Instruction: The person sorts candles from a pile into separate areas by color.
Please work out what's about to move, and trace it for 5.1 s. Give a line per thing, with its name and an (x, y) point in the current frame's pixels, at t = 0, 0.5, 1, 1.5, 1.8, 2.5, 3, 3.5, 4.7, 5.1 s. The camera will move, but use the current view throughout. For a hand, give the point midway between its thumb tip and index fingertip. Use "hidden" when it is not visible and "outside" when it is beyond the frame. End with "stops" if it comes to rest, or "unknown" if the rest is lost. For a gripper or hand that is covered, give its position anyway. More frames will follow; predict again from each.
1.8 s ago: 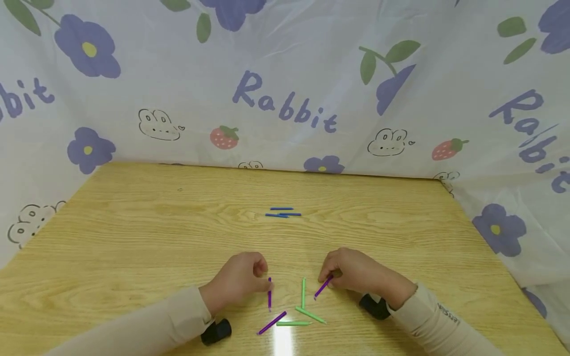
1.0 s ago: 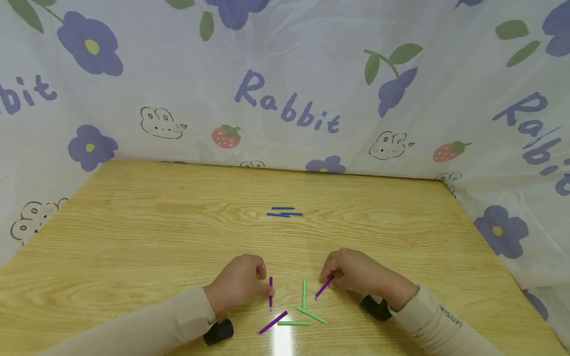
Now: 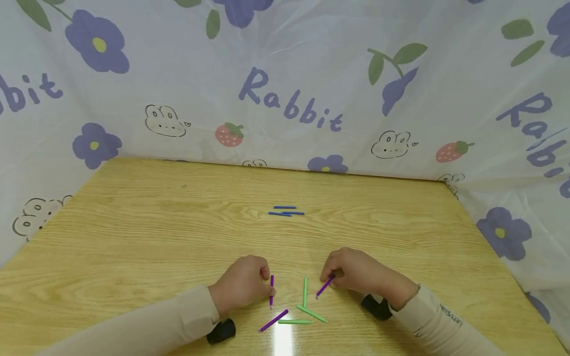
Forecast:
purple candle: (272, 292) (271, 290) (271, 289) (271, 285) (272, 284) (271, 283) (269, 278) (264, 274) (257, 263) (252, 261)
left hand: (263, 288) (263, 286) (264, 287) (262, 286) (261, 286) (261, 286) (256, 282) (253, 277) (249, 266) (245, 262)

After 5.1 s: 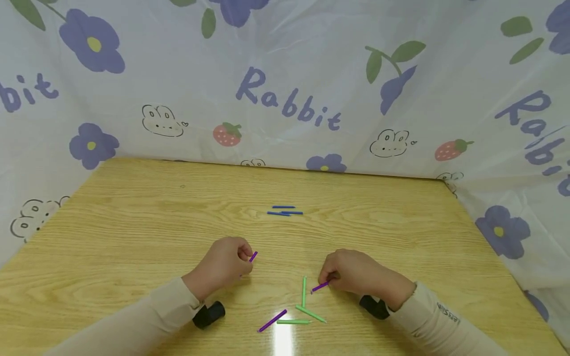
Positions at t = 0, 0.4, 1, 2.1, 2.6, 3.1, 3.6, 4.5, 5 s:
purple candle: (250, 261) (241, 253) (228, 245) (212, 239) stops
left hand: (243, 262) (235, 254) (223, 244) (209, 236) (208, 237) (206, 239) (206, 240) (206, 236) (218, 237)

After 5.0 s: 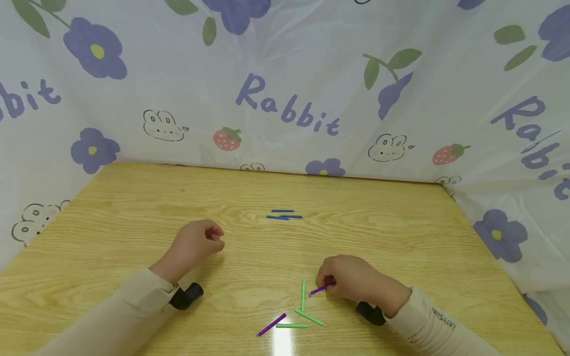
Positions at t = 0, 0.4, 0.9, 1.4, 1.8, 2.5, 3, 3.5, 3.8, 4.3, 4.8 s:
purple candle: (272, 324) (272, 324) (272, 324) (272, 324) (272, 324) (276, 321) (276, 320) (274, 318) (273, 318) (272, 314) (268, 296)
left hand: (217, 240) (233, 250) (252, 277) (264, 303) (267, 313) (265, 317) (264, 318) (262, 318) (262, 320) (262, 316) (259, 298)

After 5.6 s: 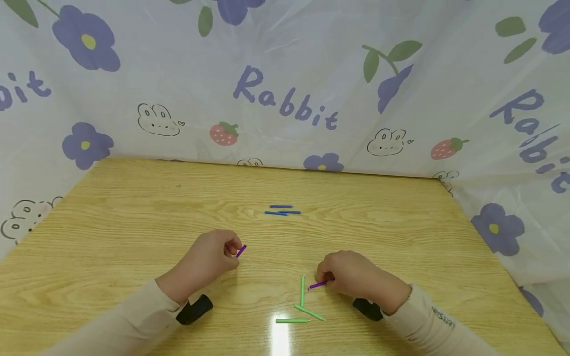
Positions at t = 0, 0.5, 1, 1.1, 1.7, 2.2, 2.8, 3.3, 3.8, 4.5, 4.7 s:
purple candle: (239, 254) (217, 238) (203, 234) (203, 235) stops
purple candle: (320, 285) (319, 284) (320, 284) (320, 284) (319, 274) (308, 256) (288, 244) (276, 239) (260, 230) (244, 227) (241, 226)
left hand: (232, 256) (212, 238) (199, 232) (199, 233) (198, 236) stops
right hand: (317, 282) (317, 282) (317, 282) (317, 282) (316, 273) (304, 257) (285, 246) (273, 240) (257, 233) (237, 227) (234, 227)

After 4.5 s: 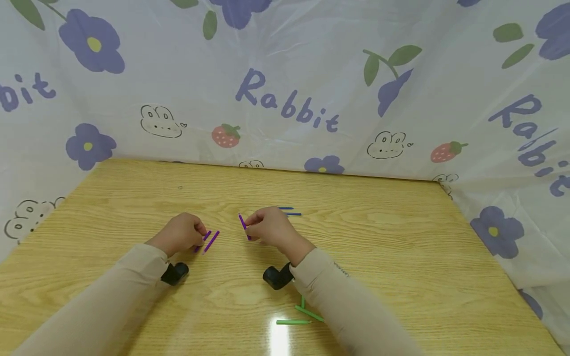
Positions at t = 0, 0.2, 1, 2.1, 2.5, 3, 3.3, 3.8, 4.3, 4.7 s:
purple candle: (245, 227) (242, 227) (236, 230) (228, 236) stops
left hand: (199, 239) (198, 239) (198, 239) (198, 240) (197, 240) (197, 240) (198, 240) (201, 226) (223, 223) (243, 236)
right hand: (238, 228) (235, 228) (230, 233) (222, 236) (221, 236) (224, 233) (232, 226) (248, 218) (271, 228) (281, 244)

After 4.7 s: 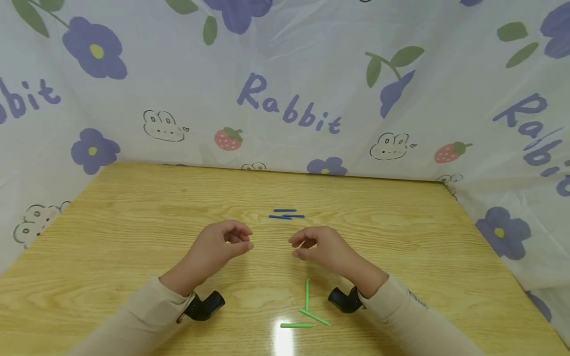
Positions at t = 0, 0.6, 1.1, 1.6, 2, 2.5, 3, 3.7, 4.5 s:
left hand: (246, 239) (271, 268) (280, 288) (284, 304) (284, 313) (284, 317) stops
right hand: (284, 247) (293, 261) (296, 270) (300, 281) (299, 286) stops

